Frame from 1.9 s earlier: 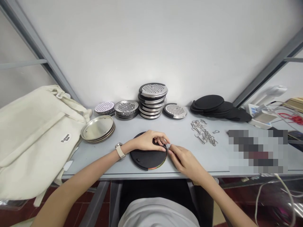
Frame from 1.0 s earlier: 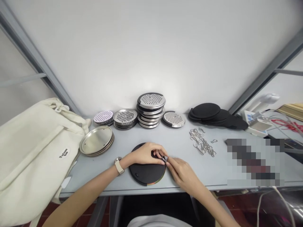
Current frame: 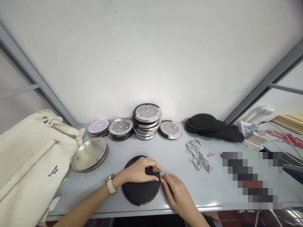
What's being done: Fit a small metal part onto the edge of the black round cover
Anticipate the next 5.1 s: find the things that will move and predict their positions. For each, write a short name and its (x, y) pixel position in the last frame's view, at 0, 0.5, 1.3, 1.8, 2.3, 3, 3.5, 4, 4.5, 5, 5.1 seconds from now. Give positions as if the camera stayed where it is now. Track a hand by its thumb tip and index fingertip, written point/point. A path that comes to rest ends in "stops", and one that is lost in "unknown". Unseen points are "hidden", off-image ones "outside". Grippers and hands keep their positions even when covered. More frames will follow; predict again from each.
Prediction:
right hand: (163, 180)/(162, 185) (165, 181)/(165, 186) (166, 181)/(166, 187) (165, 183)/(166, 189) (165, 182)/(166, 188) (164, 182)/(165, 188) stops

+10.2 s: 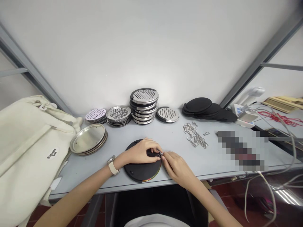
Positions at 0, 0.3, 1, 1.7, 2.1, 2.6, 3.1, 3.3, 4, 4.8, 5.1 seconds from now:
left hand: (158, 158)/(161, 154) (158, 158)/(161, 155) (159, 161)/(164, 154) (158, 159)/(165, 153) (158, 158)/(165, 153) (160, 159)/(166, 152) stops

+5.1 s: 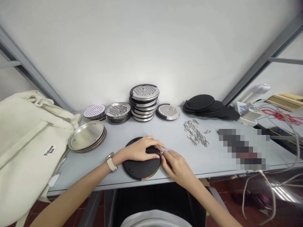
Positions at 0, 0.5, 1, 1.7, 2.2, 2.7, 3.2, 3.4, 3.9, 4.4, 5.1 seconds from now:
left hand: (160, 157)/(167, 149) (160, 157)/(166, 151) (160, 158)/(166, 152) (160, 157)/(166, 151) (159, 158)/(166, 150) (159, 158)/(163, 153) (160, 156)/(161, 155) (159, 153)/(161, 155) (159, 150)/(161, 152) (160, 149)/(160, 152) (160, 157)/(162, 152)

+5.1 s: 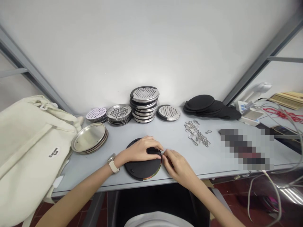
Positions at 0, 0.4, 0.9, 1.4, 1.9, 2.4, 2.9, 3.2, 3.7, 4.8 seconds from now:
small metal snap hook: (161, 153) (162, 152) (162, 152) (162, 150) (160, 138) (160, 140) (161, 140) (160, 141) (161, 141) (161, 144)
black round cover: (143, 160) (143, 160) (143, 160) (144, 158) (145, 151) stops
left hand: (160, 157)/(163, 152) (161, 157)/(163, 153) (161, 157)/(164, 153) (162, 154)/(164, 150) (162, 144)/(163, 138) (161, 143)/(163, 139) (160, 143)/(164, 139) (160, 143)/(163, 140) (160, 143)/(164, 140) (160, 147)/(165, 142)
right hand: (164, 157)/(165, 162) (165, 157)/(165, 162) (164, 157)/(164, 162) (164, 153)/(167, 160) (162, 140)/(165, 146) (163, 141)/(165, 148) (164, 144)/(164, 148) (163, 144)/(163, 148) (163, 144)/(163, 147) (164, 147)/(164, 151)

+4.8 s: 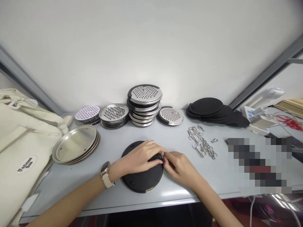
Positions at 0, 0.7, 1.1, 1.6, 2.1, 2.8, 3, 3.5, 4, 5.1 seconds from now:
left hand: (161, 162)/(167, 155) (162, 163)/(166, 152) (161, 164)/(166, 152) (160, 164)/(166, 152) (161, 165)/(167, 152) (161, 165)/(166, 153) (161, 165)/(166, 153) (161, 164)/(166, 153) (161, 164)/(166, 153) (161, 168)/(167, 155)
right hand: (165, 160)/(164, 163) (166, 160)/(167, 166) (165, 161)/(167, 167) (165, 161)/(167, 167) (165, 161)/(168, 168) (164, 160)/(165, 166) (164, 161)/(167, 168) (165, 161)/(167, 169) (165, 161)/(168, 169) (165, 164)/(169, 171)

